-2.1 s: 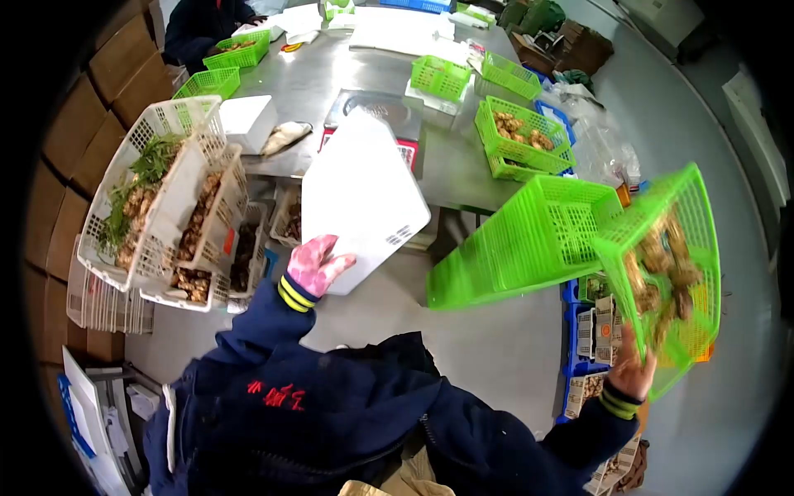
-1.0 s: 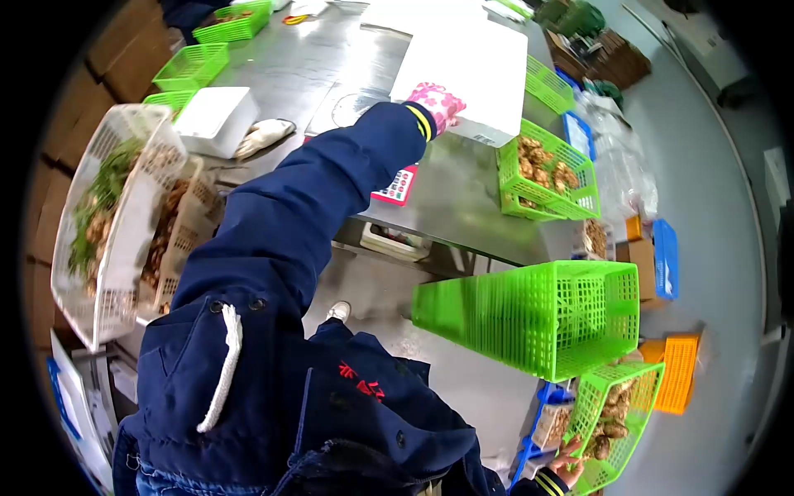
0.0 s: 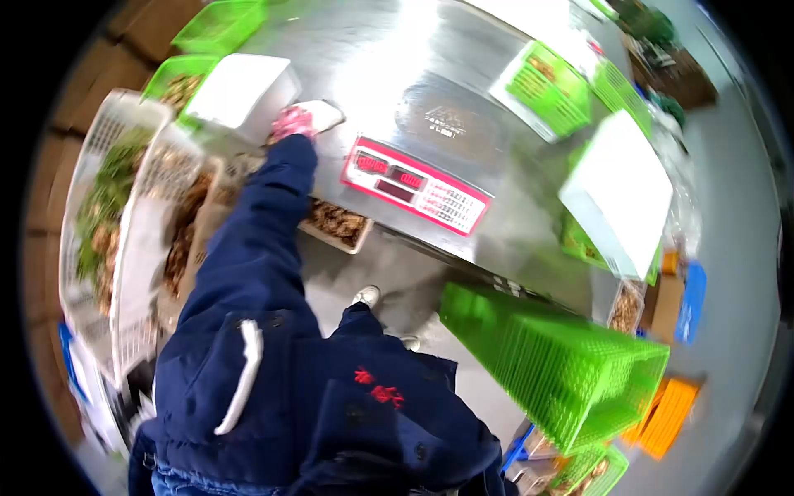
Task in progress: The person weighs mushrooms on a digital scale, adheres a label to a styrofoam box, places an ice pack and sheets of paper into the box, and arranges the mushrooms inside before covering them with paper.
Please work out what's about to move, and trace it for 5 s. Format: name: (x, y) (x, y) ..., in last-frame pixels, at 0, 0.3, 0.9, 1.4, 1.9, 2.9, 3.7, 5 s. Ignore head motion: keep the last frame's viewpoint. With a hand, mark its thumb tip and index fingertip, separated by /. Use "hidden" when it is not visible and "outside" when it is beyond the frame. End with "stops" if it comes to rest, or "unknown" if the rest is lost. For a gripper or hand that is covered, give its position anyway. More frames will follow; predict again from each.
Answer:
white styrofoam box: (618, 192) (618, 192) (541, 33) outside hidden (619, 103) (549, 123) (615, 77)
green basket of mushrooms: (586, 474) (563, 487) (536, 456) (613, 401) (657, 345) (638, 220) (670, 202) (670, 202)
empty green basket: (622, 93) (622, 93) (622, 93) (622, 93) (622, 93) (622, 93) (596, 140) (661, 69)
white work glove: (316, 118) (359, 58) (465, 63) outside outside (524, 192) (517, 268) (633, 129)
left hand: (310, 134)/(306, 115) (340, 44)/(340, 27) (452, 32)/(457, 10) outside unknown
right hand: (573, 452)/(565, 433) (553, 470)/(550, 448) (505, 462)/(509, 449) (574, 407)/(577, 395) (602, 350)/(596, 339) (540, 226)/(537, 223) (550, 123)/(551, 100) (611, 121)/(600, 123)

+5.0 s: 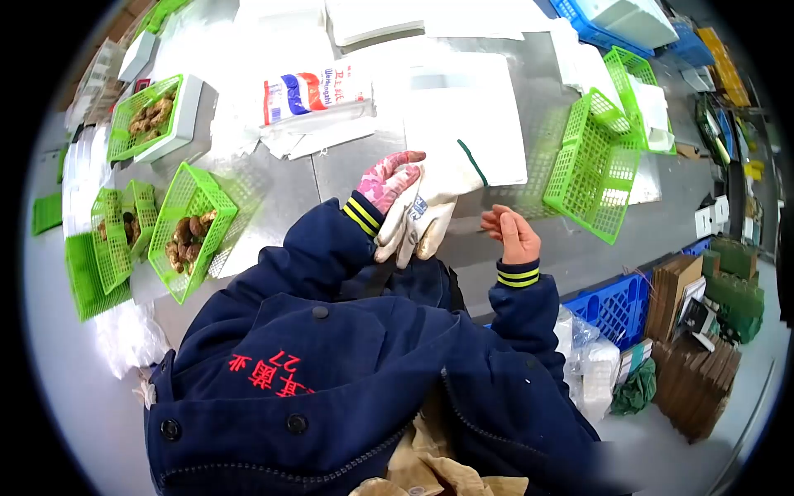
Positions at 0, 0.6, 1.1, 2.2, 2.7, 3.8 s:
white work glove: (428, 205) (497, 223) (510, 247) hidden hidden hidden
white ice pack with green print: hidden hidden hidden (480, 307) (423, 304) (520, 251)
left hand: (416, 168)/(423, 157) (472, 230)/(481, 220) (514, 252)/(508, 258) (429, 290)/(424, 290) (450, 226)/(445, 229) (396, 151)/(389, 116)
right hand: (506, 215)/(495, 207) (502, 245)/(510, 232) (487, 279)/(495, 272) (472, 267)/(473, 278) (418, 318)/(417, 327) (530, 289)/(539, 273)

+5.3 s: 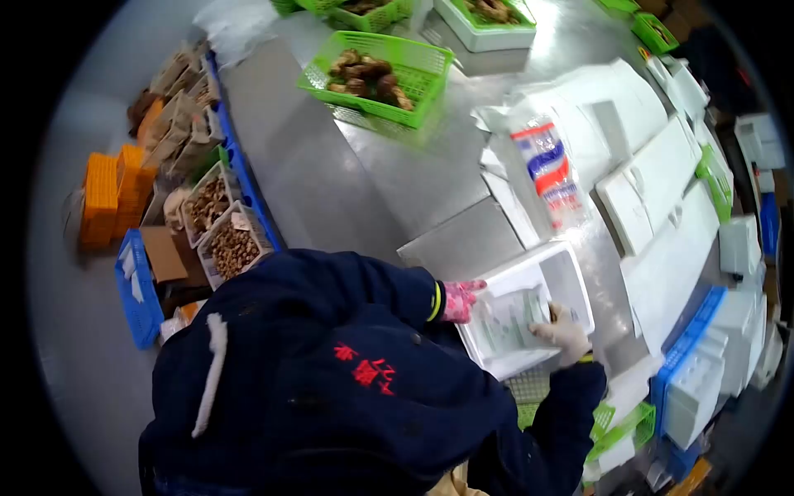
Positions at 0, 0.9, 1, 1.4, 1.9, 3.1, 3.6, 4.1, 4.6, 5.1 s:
white styrofoam box: hidden hidden hidden hidden hidden (625, 326) (642, 332) (656, 333) (659, 355) (656, 350)
white ice pack with green print: (512, 320) (608, 333) (613, 331) (602, 312) (617, 316) (654, 326) (678, 343) (569, 262) stops
white paper sheet: hidden hidden hidden hidden hidden hidden hidden (712, 415) (694, 424) (702, 428)
right hand: (533, 327)/(535, 312) (615, 314)/(627, 301) (617, 318)/(620, 307) (605, 310)/(613, 291) (620, 316)/(623, 297) (651, 320)/(652, 312) (666, 342)/(667, 333) (700, 393)/(693, 395) (684, 429)/(684, 431) (701, 434)/(698, 435)

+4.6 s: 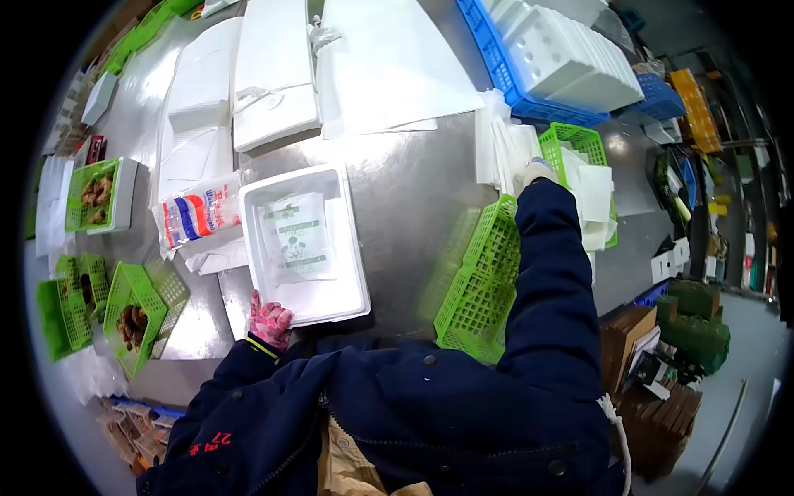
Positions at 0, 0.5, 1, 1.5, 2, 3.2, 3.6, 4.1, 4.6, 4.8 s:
white styrofoam box: (304, 246) (281, 258) (204, 312) (305, 251) stops
white paper sheet: (516, 151) (512, 149) (298, 210) (101, 333) (138, 376) (166, 383) (177, 369) (180, 367) (198, 335) (213, 320)
left hand: (288, 332)/(288, 317) (266, 342)/(267, 329) (205, 375)/(202, 366) (156, 383)/(148, 359) (146, 359)/(145, 340) (193, 365)/(198, 359) (182, 364)/(185, 359) (191, 357)/(191, 347) (198, 314)/(191, 296) (218, 274)/(200, 260)
right hand: (520, 176)/(532, 170) (536, 148)/(543, 151) (331, 191)/(358, 178) (105, 347)/(106, 336) (154, 362)/(153, 356) (176, 391)/(172, 374) (198, 352)/(202, 347) (201, 355)/(201, 342) (214, 327)/(220, 323) (235, 313)/(239, 307)

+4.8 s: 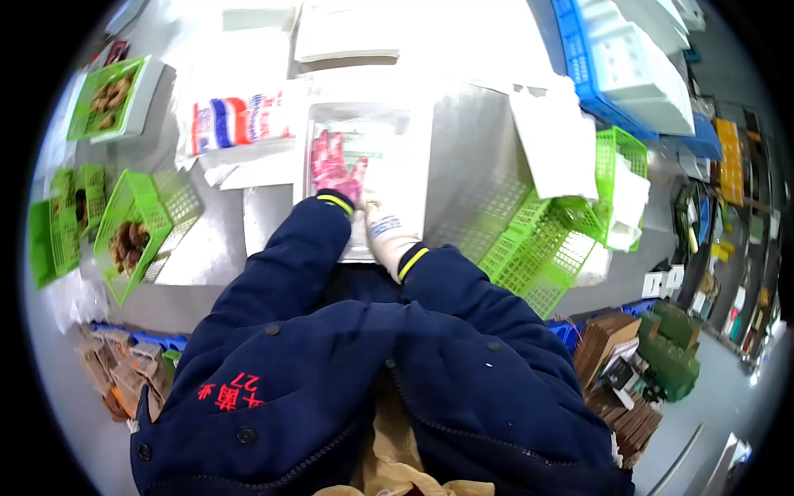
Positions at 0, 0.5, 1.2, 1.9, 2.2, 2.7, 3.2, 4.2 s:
white paper sheet: (360, 221) (427, 209) (358, 226) (358, 226) (358, 226) (310, 253) (330, 250) (368, 246)
white paper sheet: (555, 139) (555, 139) (555, 139) (528, 186) (542, 138) (542, 138) (581, 126) (606, 172)
left hand: (361, 160)/(337, 135) (460, 158)/(462, 129) (469, 170)/(468, 154) (251, 188)/(241, 167) (159, 226)/(155, 210) (311, 271)/(307, 262) unknown
right hand: (375, 218)/(375, 212) (442, 205)/(441, 202) (481, 202)/(484, 191) (630, 182)/(638, 169) (515, 225)/(536, 188) (581, 146)/(593, 141) (592, 147)/(599, 142) (671, 149)/(672, 145)

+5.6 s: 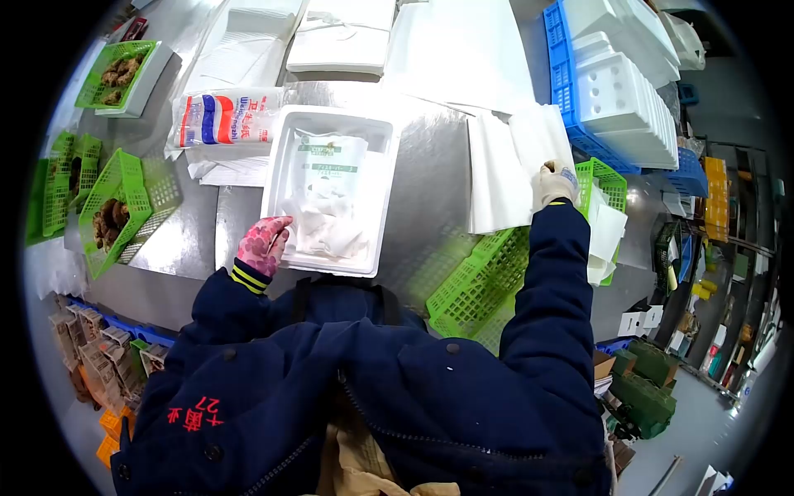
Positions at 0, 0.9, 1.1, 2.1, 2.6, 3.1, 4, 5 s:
white paper sheet: (541, 146) (572, 173) (518, 173) (153, 248) (202, 254) (239, 271) (226, 268) (219, 239)
left hand: (282, 234)/(289, 220) (229, 248)/(232, 237) (188, 229)/(187, 217) (139, 242)/(138, 222) (191, 256)/(189, 240) (229, 288)/(232, 270) (219, 274)/(217, 252) (211, 280)/(214, 254)
right hand: (543, 169)/(544, 168) (630, 167)/(649, 157) (632, 158)/(662, 137) (136, 252)/(150, 205) (182, 272)/(176, 271) (226, 266)/(235, 254) (224, 279)/(224, 266) (210, 254)/(221, 224)

